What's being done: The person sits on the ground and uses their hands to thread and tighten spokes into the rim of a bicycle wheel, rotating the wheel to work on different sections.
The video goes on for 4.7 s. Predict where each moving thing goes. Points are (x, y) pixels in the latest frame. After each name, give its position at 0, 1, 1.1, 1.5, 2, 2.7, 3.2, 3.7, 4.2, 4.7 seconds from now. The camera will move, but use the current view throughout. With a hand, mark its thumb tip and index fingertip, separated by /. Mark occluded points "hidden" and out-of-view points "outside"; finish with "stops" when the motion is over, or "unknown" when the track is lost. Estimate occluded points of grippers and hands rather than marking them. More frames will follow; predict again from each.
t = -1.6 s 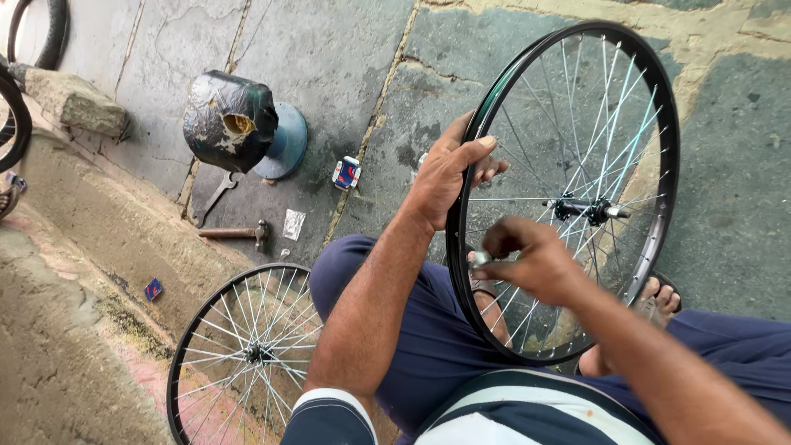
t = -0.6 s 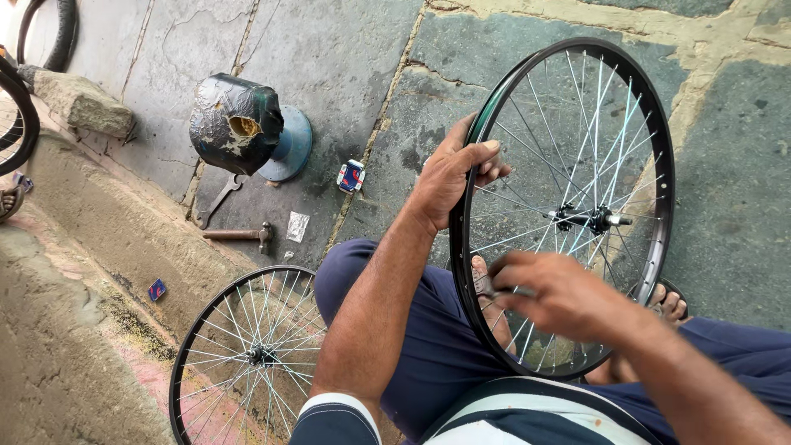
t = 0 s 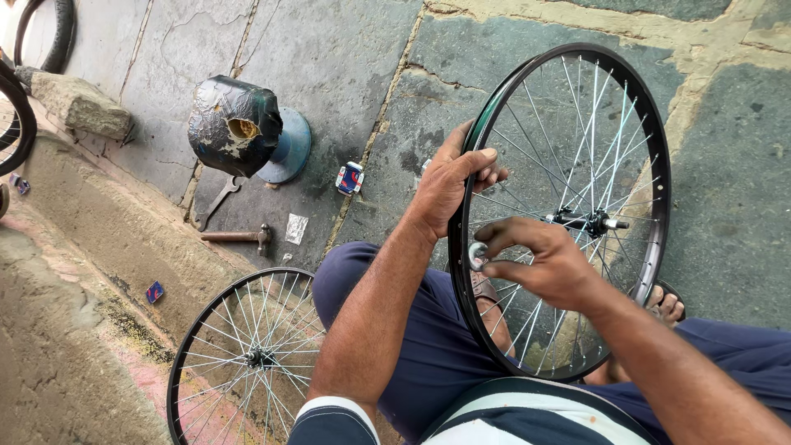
small round metal spoke wrench: (478, 256) (478, 258) (476, 256) (476, 261) (474, 261) (479, 286) (471, 254) (472, 261) (479, 263) (476, 266)
right hand: (473, 270)/(470, 254) (479, 275)/(478, 247) (470, 274)/(471, 265) (468, 272)/(473, 263) (472, 274)/(478, 242) (491, 302)/(486, 289) (480, 251)/(473, 248) (472, 276)/(468, 262) (474, 273)/(482, 257) (476, 274)/(473, 250)

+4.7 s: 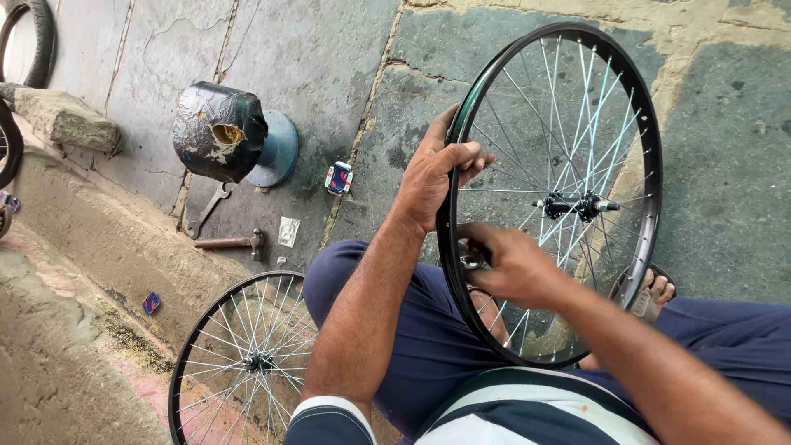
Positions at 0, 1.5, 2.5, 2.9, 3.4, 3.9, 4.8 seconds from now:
left hand: (473, 147)/(464, 106) (473, 151)/(472, 116) stops

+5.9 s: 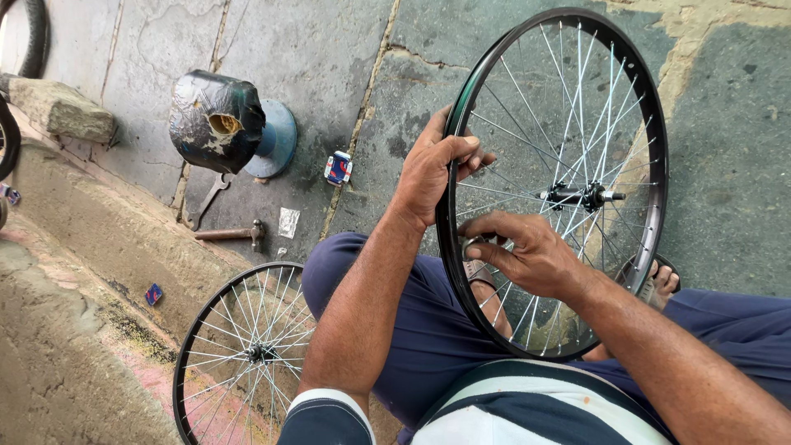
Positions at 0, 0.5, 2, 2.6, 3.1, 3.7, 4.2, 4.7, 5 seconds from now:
small round metal spoke wrench: (476, 244) (491, 230) (492, 294) (493, 298) (492, 287) (467, 244) (468, 258) (468, 252) (466, 250)
left hand: (470, 143)/(470, 107) (470, 144)/(470, 109) (472, 140)/(470, 101) (473, 140)/(469, 100) (468, 143)/(466, 88) (446, 116)/(472, 139) (468, 131)/(472, 143) stops
right hand: (469, 256)/(466, 241) (486, 258)/(481, 239) (491, 304)/(479, 282) (491, 309)/(477, 288) (504, 303)/(490, 288) (472, 242)/(464, 236) (469, 272)/(461, 246) (462, 268)/(451, 243) (464, 279)/(466, 260)

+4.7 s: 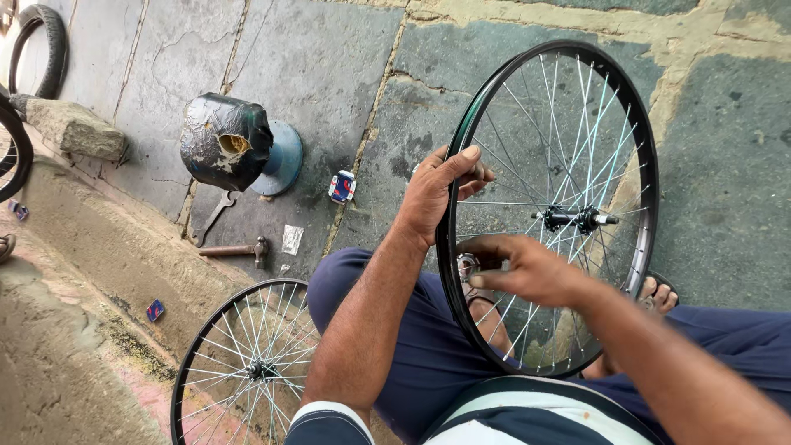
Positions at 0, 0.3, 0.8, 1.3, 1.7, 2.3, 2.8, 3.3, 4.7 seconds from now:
small round metal spoke wrench: (468, 267) (467, 265) (472, 269) (481, 277) (474, 258) stops
left hand: (471, 149)/(473, 161) (471, 151)/(476, 162) (474, 150)/(477, 155) (454, 133)/(471, 129) (447, 138)/(480, 159) (442, 136)/(475, 153) (441, 140)/(476, 166) (439, 137)/(475, 162) (436, 129)/(456, 144)
right hand: (462, 283)/(452, 258) (464, 294)/(467, 275) (470, 271)/(471, 256) (485, 299)/(484, 289) (476, 263)/(472, 252) (466, 270)/(473, 267) (472, 269)/(482, 250) (472, 270)/(471, 244) (478, 272)/(468, 245)

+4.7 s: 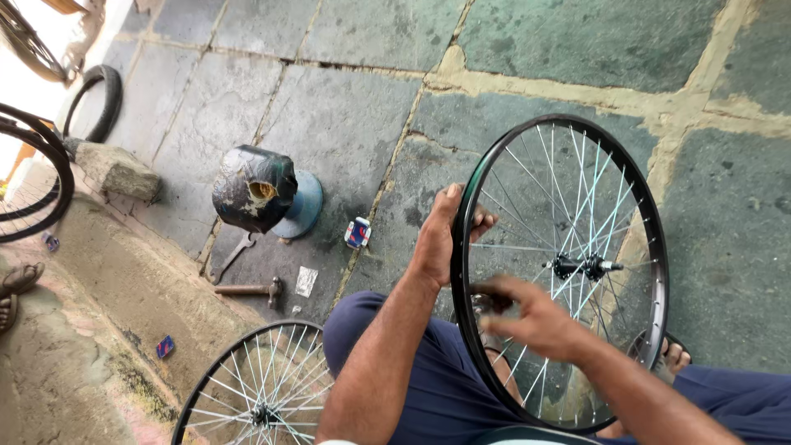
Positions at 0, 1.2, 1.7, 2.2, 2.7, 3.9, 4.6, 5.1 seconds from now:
small round metal spoke wrench: (483, 304) (487, 309) (486, 336) (495, 331) (482, 309) stops
left hand: (452, 186)/(469, 199) (466, 188)/(479, 187) (467, 187)/(481, 179) (477, 194)/(484, 196) stops
right hand: (485, 320)/(477, 293) (475, 334)/(464, 297) (485, 349)/(485, 345) (505, 338)/(496, 322) (480, 321)/(479, 312) (485, 326)/(492, 303) (484, 327)/(488, 299) (481, 330)/(480, 296)

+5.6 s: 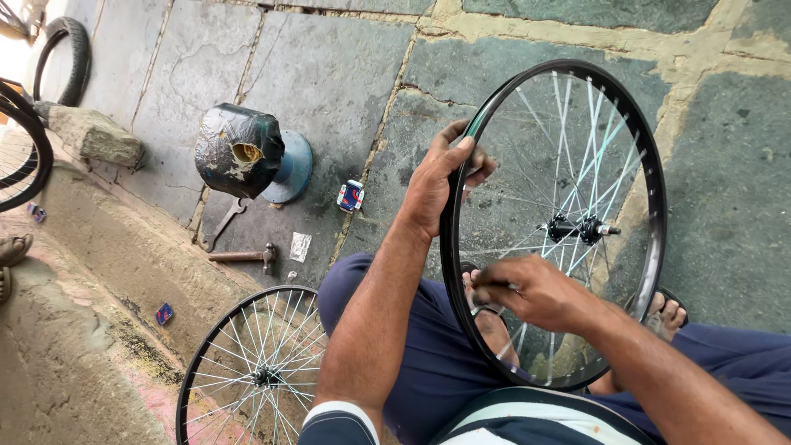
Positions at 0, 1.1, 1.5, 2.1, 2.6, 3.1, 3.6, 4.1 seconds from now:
small round metal spoke wrench: (482, 293) (475, 265) (477, 271) (478, 273) (476, 271) (478, 275) (480, 270) (478, 264)
right hand: (479, 290)/(476, 288) (484, 270)/(474, 266) (474, 291)/(465, 263) (476, 286)/(479, 258) (473, 282)/(470, 254) (478, 291)/(464, 264) (471, 285)/(481, 268) (475, 283)/(475, 256)

